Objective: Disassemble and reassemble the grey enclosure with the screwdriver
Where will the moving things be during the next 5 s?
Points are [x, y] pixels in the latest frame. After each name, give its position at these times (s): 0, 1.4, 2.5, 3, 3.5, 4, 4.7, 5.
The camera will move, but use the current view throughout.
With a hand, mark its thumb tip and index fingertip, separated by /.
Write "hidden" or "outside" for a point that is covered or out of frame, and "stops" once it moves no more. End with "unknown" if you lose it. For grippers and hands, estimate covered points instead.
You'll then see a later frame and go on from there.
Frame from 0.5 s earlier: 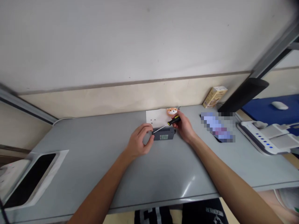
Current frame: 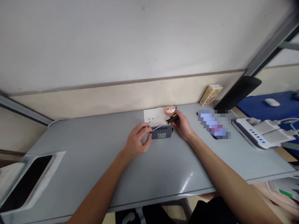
black and yellow screwdriver: [169, 121] [178, 115] [183, 119] [181, 117] [164, 118] [170, 114] [174, 113] [176, 113]
left hand: [150, 135]/[152, 133] [150, 136]/[152, 135] [165, 133]/[167, 130] [165, 134]/[170, 131] [161, 136]/[167, 131] [155, 132]/[155, 129] [160, 148]/[163, 132] [158, 138]/[159, 133]
right hand: [175, 109]/[171, 116] [186, 108]/[183, 112] [189, 110]/[188, 114] [187, 109]/[185, 112] [168, 114]/[165, 116] [179, 107]/[173, 111] [182, 106]/[177, 110] [185, 105]/[181, 110]

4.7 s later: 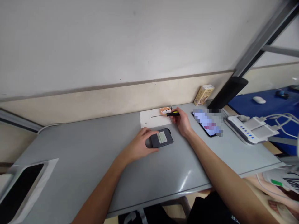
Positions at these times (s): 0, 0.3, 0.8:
left hand: [157, 149]/[159, 133] [154, 139]/[156, 134] [147, 130]/[151, 134]

